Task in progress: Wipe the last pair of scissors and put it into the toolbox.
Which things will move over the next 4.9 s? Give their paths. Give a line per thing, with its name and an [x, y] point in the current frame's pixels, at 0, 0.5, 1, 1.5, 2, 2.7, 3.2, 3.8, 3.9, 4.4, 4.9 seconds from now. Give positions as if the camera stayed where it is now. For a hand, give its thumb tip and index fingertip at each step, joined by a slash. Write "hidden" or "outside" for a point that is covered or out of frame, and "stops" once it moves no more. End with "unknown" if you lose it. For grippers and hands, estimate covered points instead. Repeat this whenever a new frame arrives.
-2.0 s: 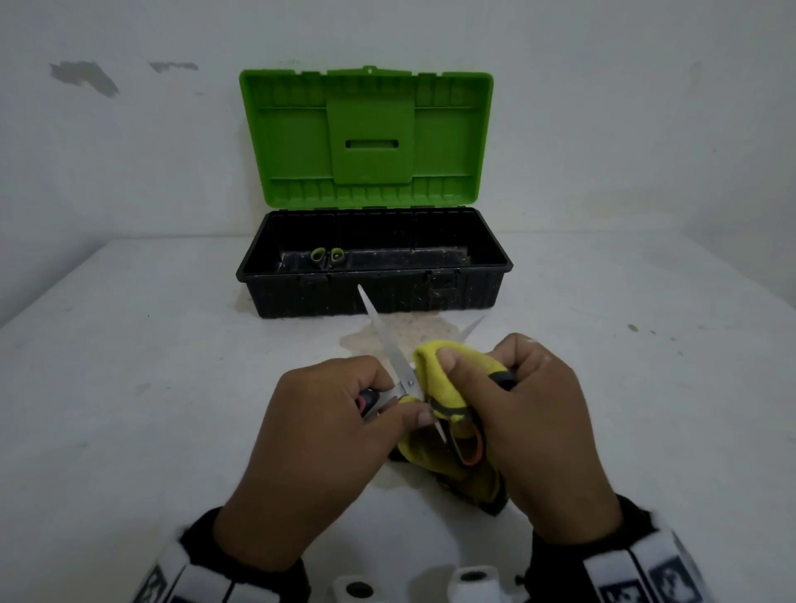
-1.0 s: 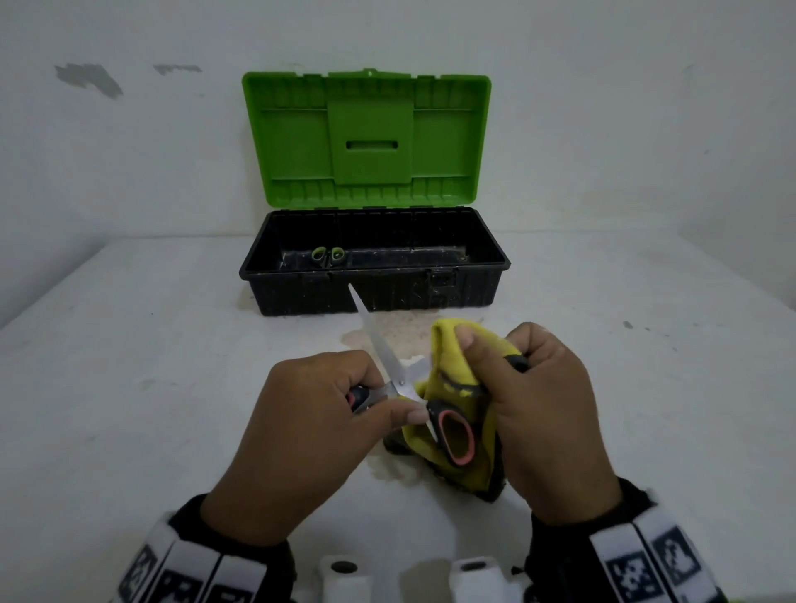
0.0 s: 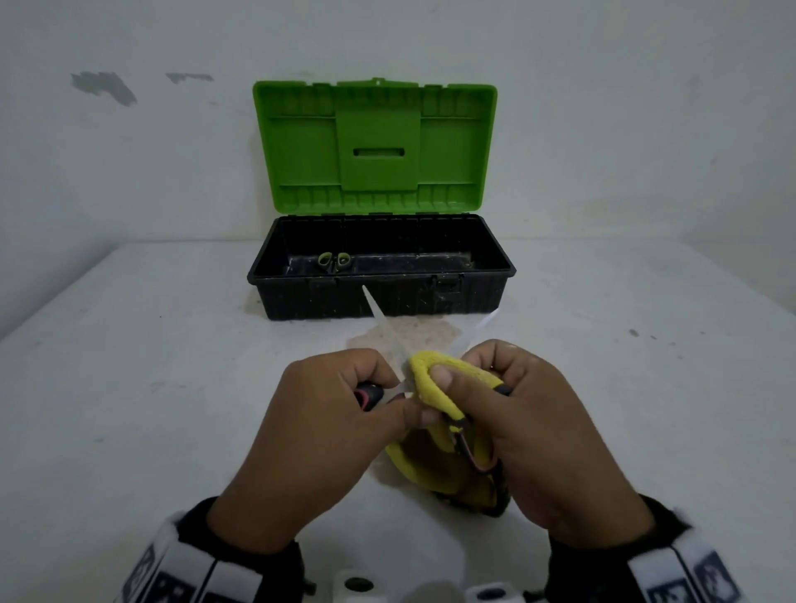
scissors with black and red handles: [409, 382] [414, 384] [413, 384] [414, 389] [408, 384] [409, 377] [403, 389] [404, 387] [407, 386] [381, 384] [387, 392]
yellow and dark grey cloth: [448, 438] [445, 438] [450, 433] [442, 441] [440, 430] [449, 435] [442, 438] [460, 425] [460, 428] [511, 431] [523, 424]
left hand: [448, 414]/[408, 407] [447, 425]/[395, 417] [441, 425]/[396, 415] [434, 423]/[407, 434] [426, 410]/[406, 435] [431, 396]/[403, 414] [412, 406]/[385, 427] [417, 401]/[387, 422] [417, 402]/[388, 421] [366, 389]/[351, 368] [341, 347]/[364, 368]
right hand: [439, 375]/[453, 386] [458, 352]/[482, 366] [461, 339]/[486, 357] [458, 348]/[487, 360] [463, 324]/[493, 353] [440, 367]/[466, 371] [426, 358]/[456, 383] [444, 332]/[476, 369] [443, 338]/[476, 371] [554, 323]/[539, 336] [523, 340]/[519, 307]

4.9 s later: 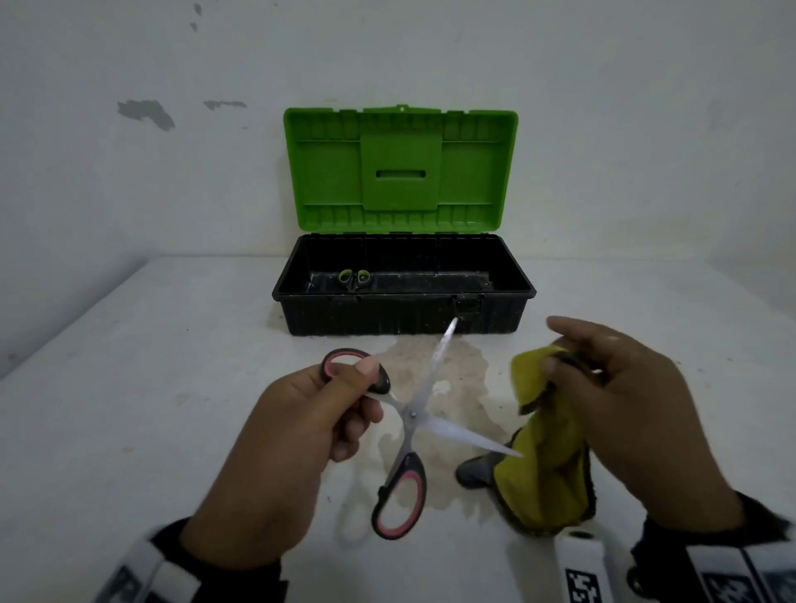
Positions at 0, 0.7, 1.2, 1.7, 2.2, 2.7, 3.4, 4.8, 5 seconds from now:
scissors with black and red handles: [412, 414] [441, 401] [444, 399] [457, 389] [450, 395] [460, 407] [453, 403] [438, 399] [446, 399]
yellow and dark grey cloth: [547, 450] [486, 481] [498, 484] [502, 469] [498, 470] [502, 474] [531, 451] [490, 471] [503, 449]
left hand: [368, 367]/[389, 389] [390, 368]/[423, 365] [420, 371]/[438, 361] [493, 476]/[444, 321] [459, 452]/[445, 347] [447, 462]/[452, 382] [436, 458]/[429, 386] [433, 466]/[414, 367] [437, 463]/[423, 365]
right hand: [547, 364]/[542, 331] [443, 416]/[436, 403] [445, 395]/[448, 398] [460, 377]/[466, 378] [452, 409]/[462, 400] [460, 397]/[496, 407] [550, 343]/[569, 380] [460, 384]/[469, 392] [481, 351]/[484, 357]

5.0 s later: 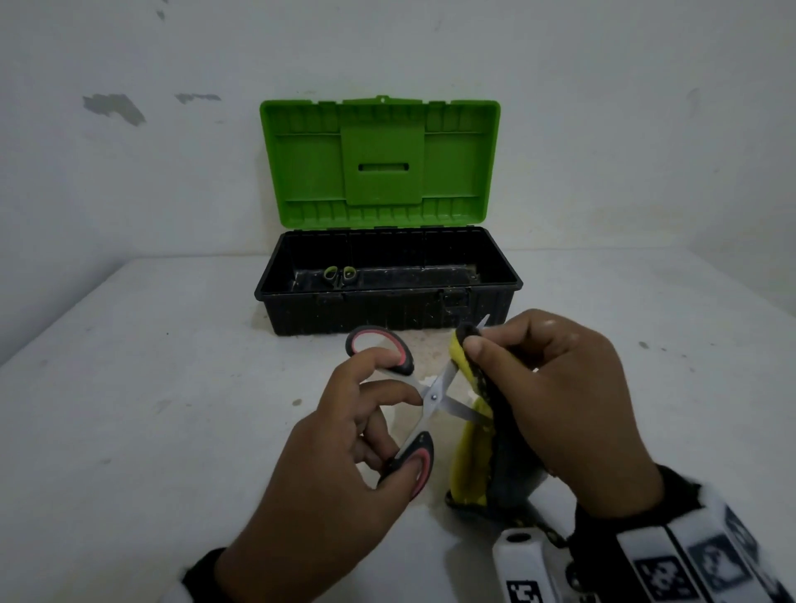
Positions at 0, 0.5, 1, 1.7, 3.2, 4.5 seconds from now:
scissors with black and red handles: [434, 397] [432, 394] [433, 387] [414, 373] [387, 390] [402, 393]
yellow and dark grey cloth: [493, 445] [490, 439] [498, 424] [458, 457] [442, 466] [455, 472]
left hand: [427, 462]/[409, 362] [425, 461]/[407, 360] [431, 444]/[408, 344] [413, 390]/[359, 318] [375, 357]/[387, 364] [397, 370]/[393, 380]
right hand: [468, 346]/[472, 352] [463, 341]/[473, 354] [485, 329]/[494, 341] [430, 376]/[450, 371] [399, 405]/[406, 388] [430, 388]/[419, 369]

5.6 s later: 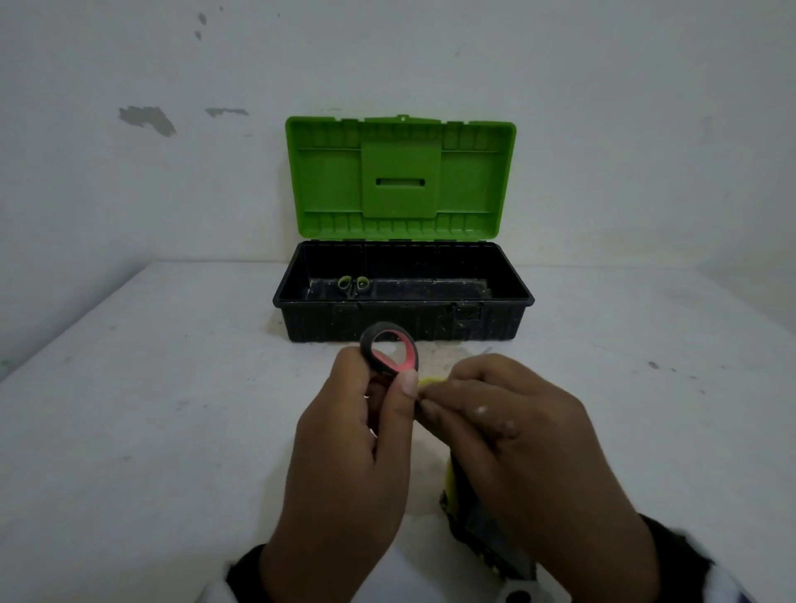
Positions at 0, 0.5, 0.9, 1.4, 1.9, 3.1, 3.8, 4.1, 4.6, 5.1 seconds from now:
scissors with black and red handles: [410, 400] [422, 411] [420, 409] [426, 405] [425, 376] [407, 383] [418, 391] [425, 396] stops
yellow and dark grey cloth: [468, 497] [507, 466] [533, 452] [494, 471] [522, 475] [520, 496] [470, 478] [479, 474] [488, 462] [497, 459]
left hand: [418, 379]/[413, 389] [418, 389]/[417, 390] [416, 397]/[416, 393] [440, 411]/[429, 405] [420, 383]/[421, 387] [448, 409]/[381, 422] [463, 412]/[390, 426] [465, 419]/[399, 430] [466, 434]/[394, 437] [469, 434]/[391, 438]
right hand: [431, 403]/[420, 391] [478, 354]/[471, 352] [512, 342]/[509, 352] [473, 350]/[510, 362] [518, 340]/[503, 394] [504, 389]/[509, 418] [440, 377]/[465, 384] [449, 377]/[470, 390] [468, 362]/[488, 382] [484, 351]/[500, 373]

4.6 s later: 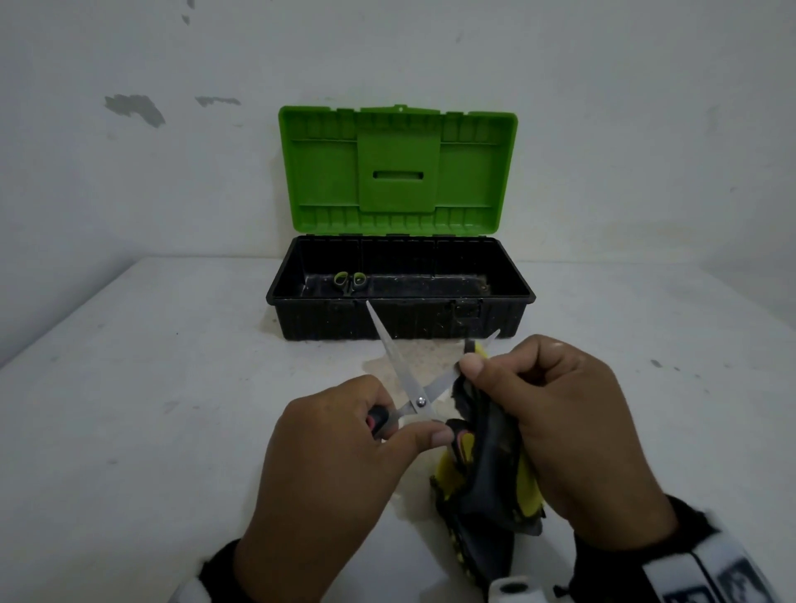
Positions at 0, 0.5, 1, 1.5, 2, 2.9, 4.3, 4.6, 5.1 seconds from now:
scissors with black and red handles: [422, 402] [427, 402] [420, 400] [416, 414] [423, 413] [408, 411] [423, 413] [408, 386] [409, 398]
yellow and dark grey cloth: [489, 470] [498, 467] [490, 475] [459, 492] [468, 503] [515, 436] [517, 449] [544, 447] [566, 438]
left hand: [466, 442]/[390, 443] [469, 441]/[387, 445] [460, 419]/[395, 432] [457, 433]/[393, 435] [464, 438]/[393, 437] [447, 438]/[380, 439] [466, 445]/[389, 444] [393, 395]/[375, 381] [367, 369]/[381, 384]
right hand: [468, 365]/[488, 385] [485, 352]/[501, 375] [466, 386]/[461, 368] [436, 413]/[425, 404] [451, 397]/[441, 390] [540, 340]/[535, 319] [517, 331]/[522, 355] [582, 335]/[568, 354] [598, 343]/[573, 333]

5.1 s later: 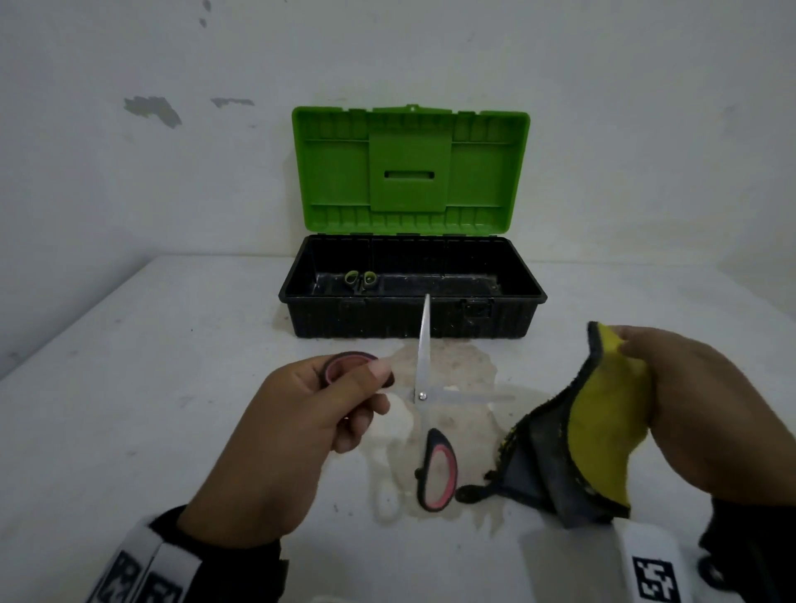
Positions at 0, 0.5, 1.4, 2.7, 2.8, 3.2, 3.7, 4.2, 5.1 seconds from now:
scissors with black and red handles: [422, 395] [437, 420] [431, 422] [440, 429] [436, 415] [435, 420] [446, 431] [425, 423] [436, 425]
yellow and dark grey cloth: [578, 438] [512, 461] [501, 447] [507, 431] [524, 425] [512, 455] [501, 441] [552, 427] [515, 447]
left hand: [380, 366]/[394, 382] [391, 357]/[421, 388] [390, 351]/[418, 378] [386, 356]/[419, 382] [370, 361]/[409, 374] [377, 364]/[398, 364] [396, 378]/[418, 384] [371, 374]/[397, 384] [399, 380]/[421, 399]
right hand: [611, 344]/[586, 333] [474, 431]/[467, 412] [475, 413]/[477, 386] [495, 355]/[507, 369] [523, 343]/[530, 358] [467, 414]/[474, 404] [454, 390]/[487, 412] [555, 326]/[569, 359] [468, 384]/[509, 409]

